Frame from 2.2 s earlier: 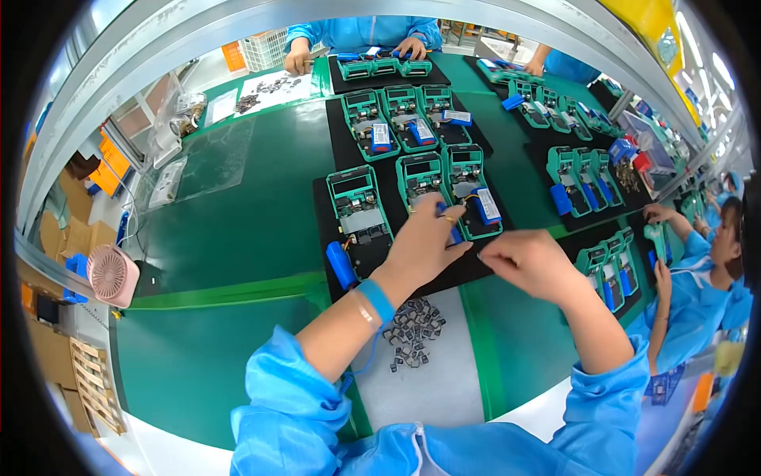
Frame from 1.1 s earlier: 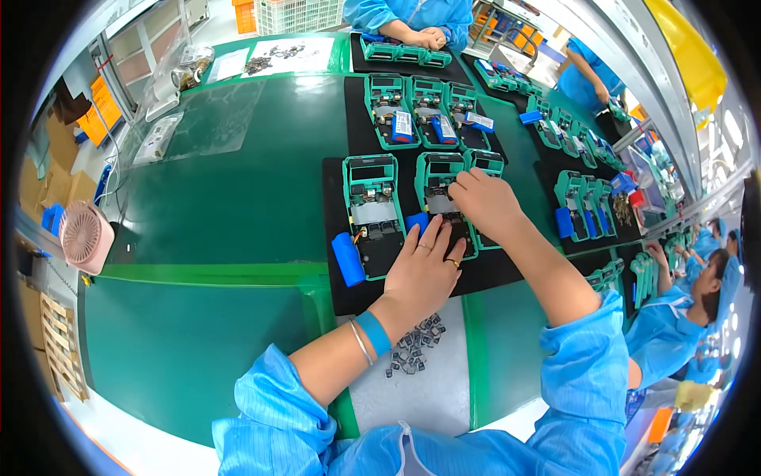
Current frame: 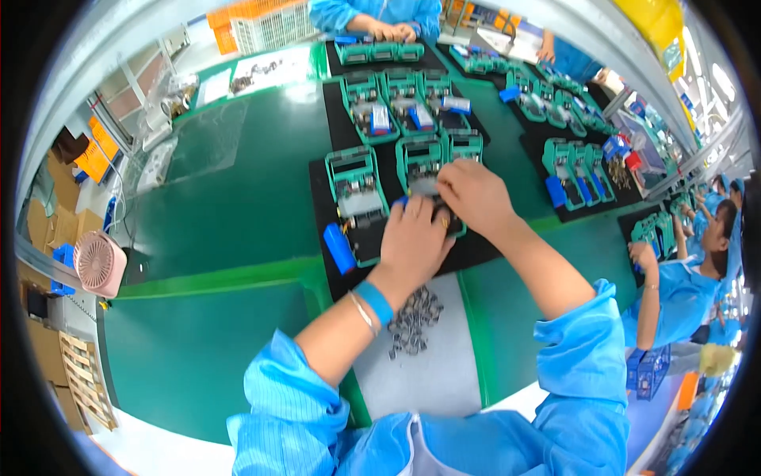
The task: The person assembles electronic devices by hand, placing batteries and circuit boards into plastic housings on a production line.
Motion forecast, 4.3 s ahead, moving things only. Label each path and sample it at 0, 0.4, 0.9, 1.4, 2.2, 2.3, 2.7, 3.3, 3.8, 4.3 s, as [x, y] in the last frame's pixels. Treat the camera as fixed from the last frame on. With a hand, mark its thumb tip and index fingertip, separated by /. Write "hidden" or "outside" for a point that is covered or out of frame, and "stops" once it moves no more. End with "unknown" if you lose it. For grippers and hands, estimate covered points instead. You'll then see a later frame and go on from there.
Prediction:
blue battery pack: [485, 193] [485, 193] [485, 193] [485, 202] [458, 199] [460, 197] hidden hidden hidden hidden
left hand: [447, 243]/[445, 212] [440, 242]/[441, 207] [449, 231]/[452, 195] [486, 222]/[496, 191] [463, 211]/[457, 174] [468, 213]/[460, 178] [475, 227]/[473, 193] [477, 240]/[476, 203] stops
right hand: [445, 189]/[450, 185] [444, 312]/[446, 305] [446, 319]/[442, 311] [445, 323]/[448, 316] [457, 293]/[456, 290] [457, 292]/[456, 288] [456, 299]/[457, 293] [493, 205]/[492, 200] [486, 192]/[486, 189] [484, 180]/[481, 173]

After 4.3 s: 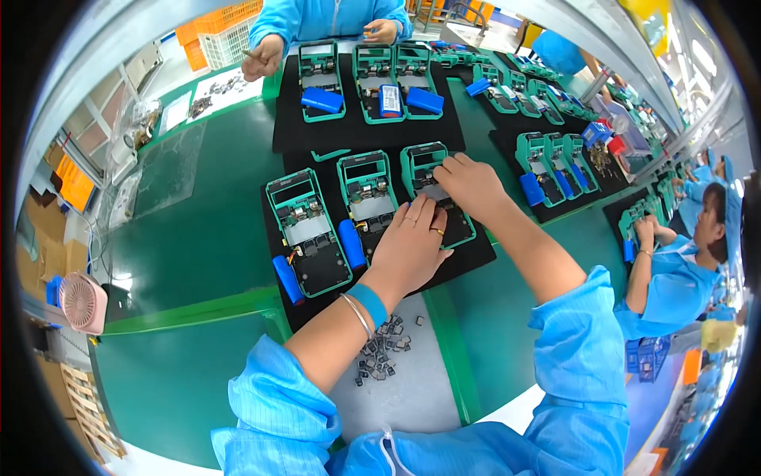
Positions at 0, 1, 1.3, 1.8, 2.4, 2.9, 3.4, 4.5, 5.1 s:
black foam tray with three green housings: [376, 232] [433, 264] [504, 313] [559, 301] [578, 268] stops
black foam tray with three green housings: [366, 101] [366, 101] [366, 101] [366, 101] [366, 101] [366, 101] [368, 113] [370, 201] [370, 201]
black foam tray with three green housings: [327, 158] [327, 158] [327, 158] [327, 158] [327, 158] [327, 158] [330, 161] [248, 222] [248, 222]
blue battery pack: [352, 243] [411, 277] [505, 330] [561, 320] [582, 288] stops
blue battery pack: hidden [463, 266] [535, 316] [585, 301] [599, 269] stops
blue battery pack: [321, 100] [321, 100] [321, 100] [321, 100] [321, 100] [321, 100] [321, 105] [316, 238] [274, 206]
left hand: [448, 250]/[441, 211] [325, 318]/[310, 271] [438, 384]/[409, 321] [469, 366]/[473, 335] [340, 281]/[338, 257] [302, 181]/[279, 159] [298, 159]/[283, 142] [306, 277]/[281, 225] [243, 179]/[253, 171]
right hand: [451, 186]/[447, 179] [517, 296]/[520, 279] [569, 339]/[573, 328] [482, 358]/[486, 346] [528, 323]/[529, 314] [472, 197]/[490, 168] [444, 126]/[457, 127] [432, 322]/[432, 313] [427, 323]/[424, 318]

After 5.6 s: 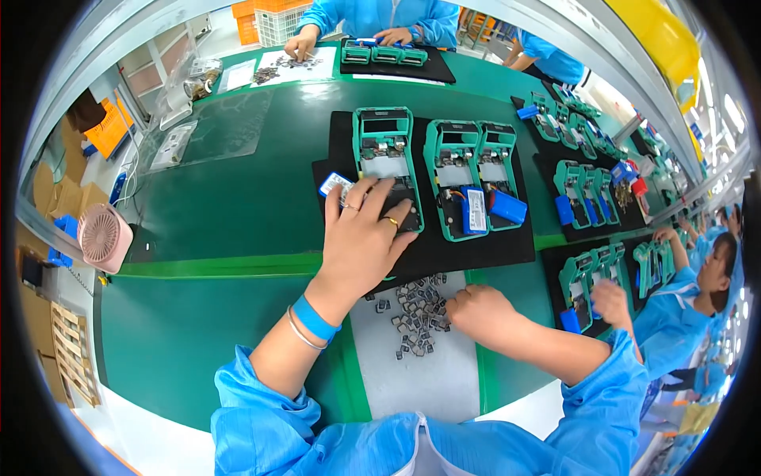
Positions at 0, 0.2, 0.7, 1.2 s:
right hand: [465, 312]/[464, 309] [451, 237]/[451, 232] [413, 175]/[408, 166] [412, 169]/[410, 165]

